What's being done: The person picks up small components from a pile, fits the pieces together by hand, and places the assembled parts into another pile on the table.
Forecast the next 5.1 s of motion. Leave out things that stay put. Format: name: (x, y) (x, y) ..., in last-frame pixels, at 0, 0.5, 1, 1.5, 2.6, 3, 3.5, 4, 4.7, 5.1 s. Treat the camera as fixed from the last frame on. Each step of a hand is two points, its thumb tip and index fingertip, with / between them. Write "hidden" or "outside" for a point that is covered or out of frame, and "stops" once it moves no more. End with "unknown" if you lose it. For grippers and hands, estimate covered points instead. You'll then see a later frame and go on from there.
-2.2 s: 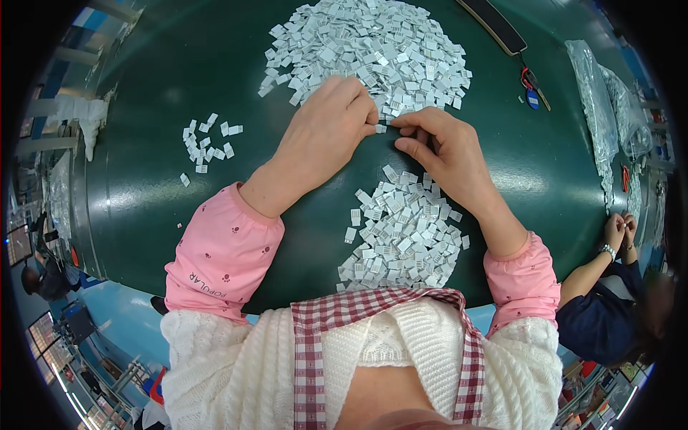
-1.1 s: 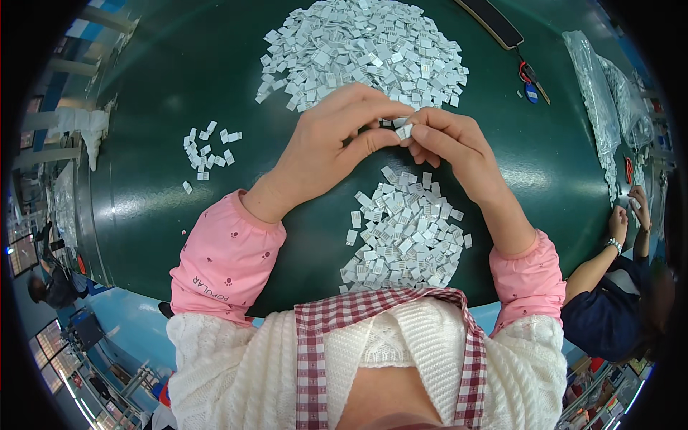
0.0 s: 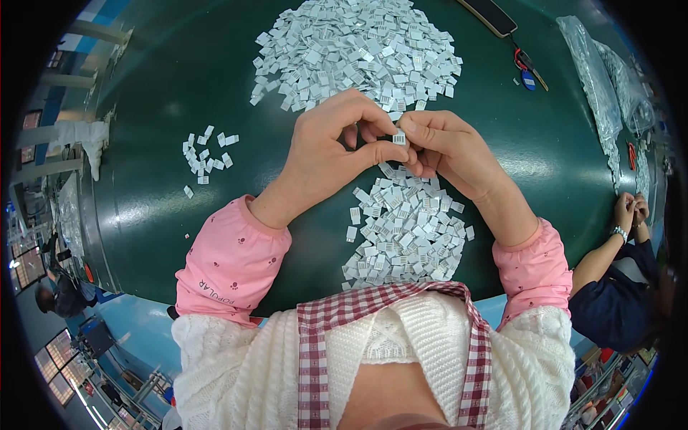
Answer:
small white plastic connector: hidden hidden hidden hidden hidden (356, 131) (365, 136) (372, 121) (389, 128) (388, 132)
left hand: (398, 152)/(387, 140) (400, 156)/(386, 141) (337, 114)/(334, 103) (339, 127)/(337, 119) (331, 132)/(337, 123) (330, 138)/(341, 129) (352, 148)/(358, 135) (357, 128)/(368, 117) (374, 128)/(390, 120) (376, 129)/(391, 122)
right hand: (404, 120)/(400, 149) (402, 128)/(400, 151) (404, 192)/(427, 197) (393, 174)/(420, 180) (381, 152)/(388, 151) (379, 150)/(380, 151) (377, 147)/(375, 149) (387, 136)/(381, 144) (396, 133)/(394, 142) (398, 131)/(395, 142)

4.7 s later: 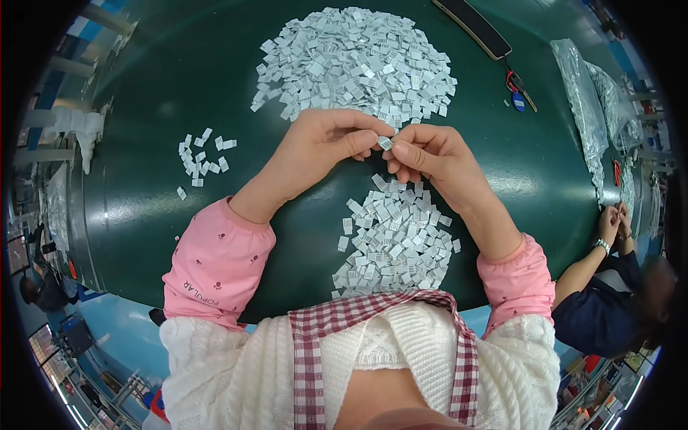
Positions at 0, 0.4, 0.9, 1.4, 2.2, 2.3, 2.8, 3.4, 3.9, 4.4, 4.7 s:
small white plastic connector: hidden hidden (413, 125) (419, 114) (391, 138) (392, 138) (398, 148) (403, 196) hidden hidden hidden
small white plastic connector: hidden hidden hidden hidden hidden hidden hidden hidden (436, 107) (408, 124) (390, 142)
left hand: (370, 142)/(386, 136) (372, 143)/(387, 137) (382, 181)/(390, 172) (378, 161)/(386, 149) (383, 142)/(398, 127) (387, 144)/(400, 127) (394, 163)/(402, 135) (381, 139)/(394, 124) (376, 131)/(390, 125) (378, 134)/(390, 126) (382, 141)/(396, 129)
right hand: (391, 148)/(388, 157) (394, 147)/(389, 157) (420, 125)/(418, 124) (425, 117)/(426, 115) (401, 133)/(397, 141) (402, 132)/(397, 141) (405, 136)/(402, 151) (406, 170)/(404, 180) (441, 121)/(440, 114) (418, 137)/(417, 125) (407, 146)/(402, 146)

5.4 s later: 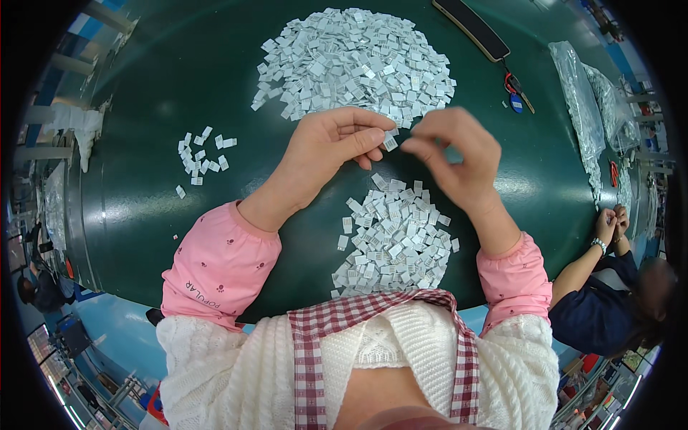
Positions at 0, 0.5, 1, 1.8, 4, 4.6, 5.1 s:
small white plastic connector: (389, 141) (403, 186) hidden hidden hidden hidden hidden
small white plastic connector: hidden hidden (426, 107) (392, 140) hidden hidden hidden
small white plastic connector: hidden hidden hidden hidden (444, 113) (397, 143) (397, 142)
left hand: (380, 138)/(393, 129) (394, 195)/(405, 185) (391, 183)/(400, 172) (380, 142)/(386, 153) unknown
right hand: (412, 139)/(415, 131) (447, 118)/(448, 108) (436, 117)/(437, 110) (397, 153)/(393, 134) (450, 125)/(451, 113) (413, 153)/(406, 153) (413, 146)/(405, 136)

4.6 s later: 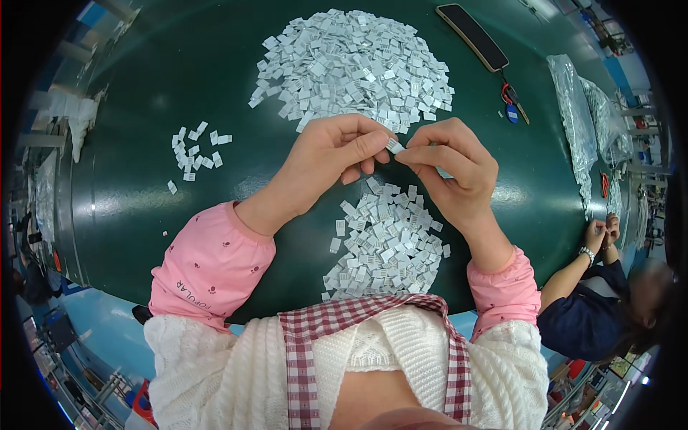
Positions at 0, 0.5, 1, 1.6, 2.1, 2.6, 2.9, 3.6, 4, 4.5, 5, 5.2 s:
small white plastic connector: (394, 146) (394, 146) (391, 143) (392, 144) (392, 146) (366, 152) hidden hidden hidden hidden hidden hidden
small white plastic connector: hidden hidden hidden hidden hidden hidden hidden hidden hidden (444, 94) (446, 93) (418, 114)
left hand: (382, 138)/(393, 139) (384, 147)/(387, 151) (381, 149)/(382, 158) unknown
right hand: (410, 157)/(403, 157) (409, 150)/(403, 140) (394, 162)/(389, 136) (391, 160)/(390, 138) (392, 163)/(390, 142) (383, 169)/(384, 149) (415, 105)/(422, 96) (414, 102)/(414, 97) (419, 100)/(419, 96) (445, 108)/(444, 88) (442, 110)/(443, 88) (418, 131)/(421, 106)

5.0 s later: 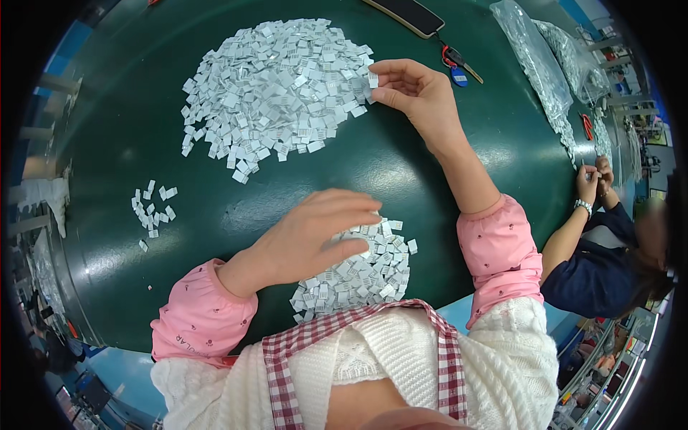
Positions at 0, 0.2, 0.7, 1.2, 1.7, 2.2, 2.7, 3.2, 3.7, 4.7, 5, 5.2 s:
small white plastic connector: (373, 80) (340, 115) (317, 143) (314, 152) (323, 175) (353, 211) hidden hidden hidden hidden hidden hidden
small white plastic connector: hidden hidden hidden hidden hidden hidden hidden (317, 160) (314, 165) (326, 174) (330, 177) (331, 181)
left hand: (358, 244)/(375, 215) (336, 183)/(338, 155) (304, 156)/(315, 151) (297, 148)/(313, 151) (316, 166)/(328, 171) (343, 218)/(348, 213) (337, 201)/(343, 191) (318, 170)/(322, 149) (315, 166)/(318, 150) (326, 179)/(325, 164) (331, 185)/(328, 169) (333, 188)/(329, 173)
right hand: (374, 99)/(369, 76) (346, 133)/(340, 105) (325, 163)/(318, 141) (322, 167)/(323, 156) (344, 139)/(344, 132) (380, 111)/(377, 102) (372, 100)/(371, 95) (330, 146)/(331, 157) (331, 154)/(325, 157) (332, 154)/(324, 151) (331, 157)/(323, 153) (330, 158)/(324, 157)

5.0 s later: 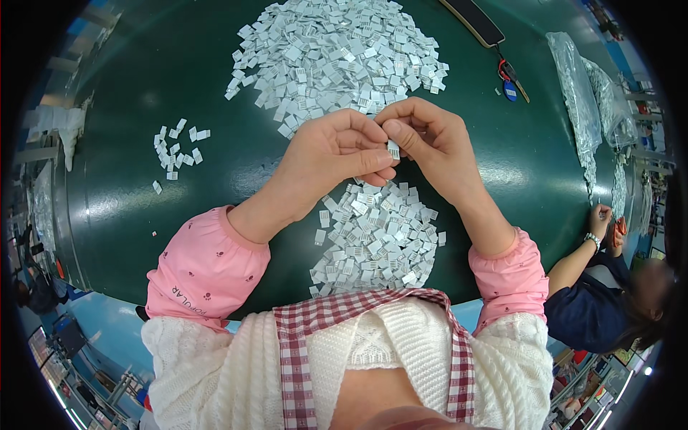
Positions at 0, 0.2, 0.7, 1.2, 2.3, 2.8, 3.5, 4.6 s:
small white plastic connector: (392, 149) (393, 154) (398, 166) (402, 177) stops
small white plastic connector: hidden hidden hidden hidden (399, 102) (383, 139) (351, 128) (346, 128)
left hand: (385, 160)/(384, 143) (386, 163)/(383, 148) (378, 157)/(378, 145) (357, 136)/(371, 130) (378, 162)/(392, 154) (372, 135)/(377, 147) (340, 121)/(344, 130) (337, 116)/(342, 127)
right hand: (387, 133)/(379, 128) (385, 133)/(380, 131) (398, 174)/(392, 168) (425, 101)/(420, 91) (411, 109)/(408, 99) (392, 141)/(387, 127) (364, 150)/(364, 128) unknown

